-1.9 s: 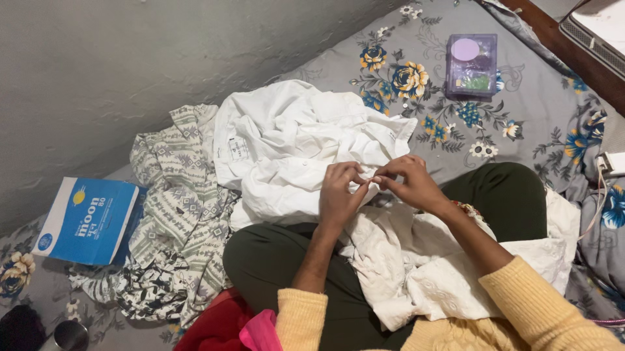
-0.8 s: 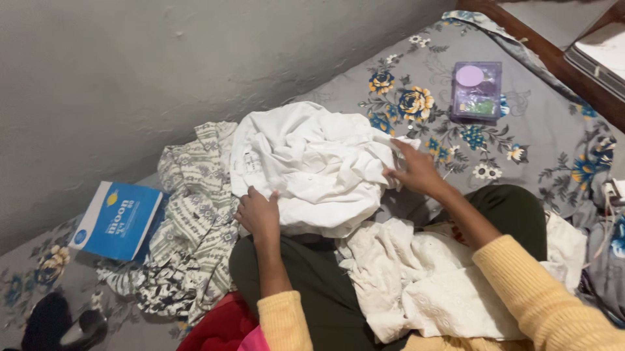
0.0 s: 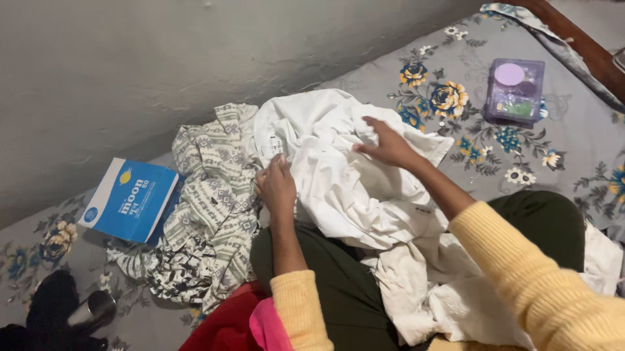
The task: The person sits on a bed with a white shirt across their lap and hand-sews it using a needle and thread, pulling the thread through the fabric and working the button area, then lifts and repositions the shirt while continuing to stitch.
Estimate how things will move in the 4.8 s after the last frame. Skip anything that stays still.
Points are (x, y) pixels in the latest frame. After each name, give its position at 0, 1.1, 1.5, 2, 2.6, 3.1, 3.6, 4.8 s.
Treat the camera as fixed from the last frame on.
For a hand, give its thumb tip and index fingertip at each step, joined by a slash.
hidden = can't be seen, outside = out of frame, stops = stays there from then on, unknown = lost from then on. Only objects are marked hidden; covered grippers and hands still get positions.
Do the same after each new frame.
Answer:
white shirt: (342, 171) (350, 180) (351, 184) (352, 173) (357, 180) (364, 181) (364, 182) (357, 182)
left hand: (287, 165)/(282, 159) (293, 146)/(286, 149) (295, 141)/(290, 147) (316, 152)/(301, 148) (310, 143)/(308, 143) (318, 140)/(319, 139) (320, 139)/(316, 139) (297, 141)/(292, 136)
right hand: (357, 148)/(363, 121) (340, 113)/(341, 101) (338, 129)/(340, 126) (349, 107)/(351, 95) (326, 121)/(319, 119) (330, 128)/(328, 129) (330, 137)/(327, 135) (344, 145)/(345, 134)

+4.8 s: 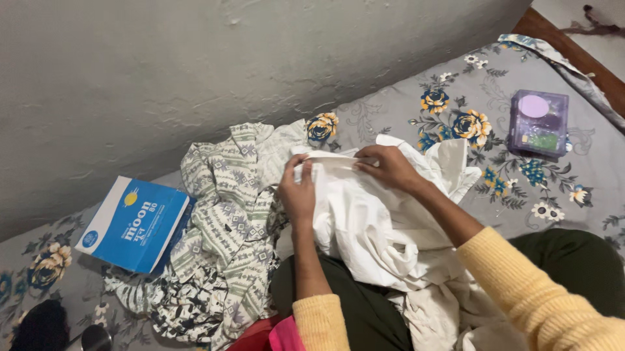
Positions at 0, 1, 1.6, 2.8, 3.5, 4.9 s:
left hand: (309, 162)/(304, 156) (336, 180)/(331, 172) (340, 170)/(336, 166) (345, 174)/(339, 170) (351, 181)/(346, 168) (345, 175)/(342, 169)
right hand: (357, 168)/(358, 156) (347, 161)/(347, 154) (349, 162)/(346, 157) (354, 167)/(348, 164) (360, 178)/(355, 169) (356, 176)/(361, 166)

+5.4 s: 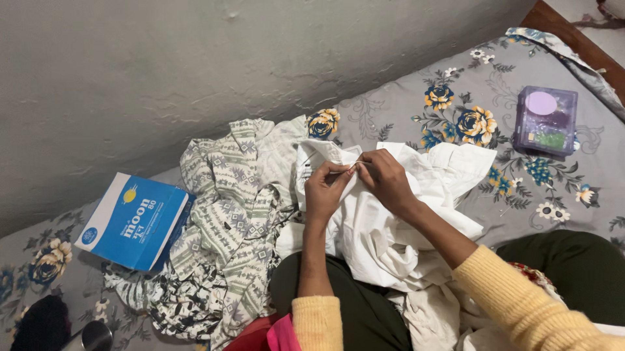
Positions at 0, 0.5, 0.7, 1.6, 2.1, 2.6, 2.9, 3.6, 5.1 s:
left hand: (350, 172)/(347, 169) (350, 172)/(346, 168) (350, 173)/(348, 166) (314, 171)/(314, 156) (342, 197)/(330, 180) (347, 186)/(340, 180) (358, 182)/(354, 173) (363, 181)/(358, 173) (360, 180)/(360, 172)
right hand: (359, 169)/(363, 161) (356, 169)/(362, 159) (356, 166)/(361, 157) (369, 164)/(365, 158) (357, 174)/(359, 168) (361, 173)/(362, 167) (368, 172)/(365, 169) (369, 174)/(365, 171) (370, 180)/(371, 172)

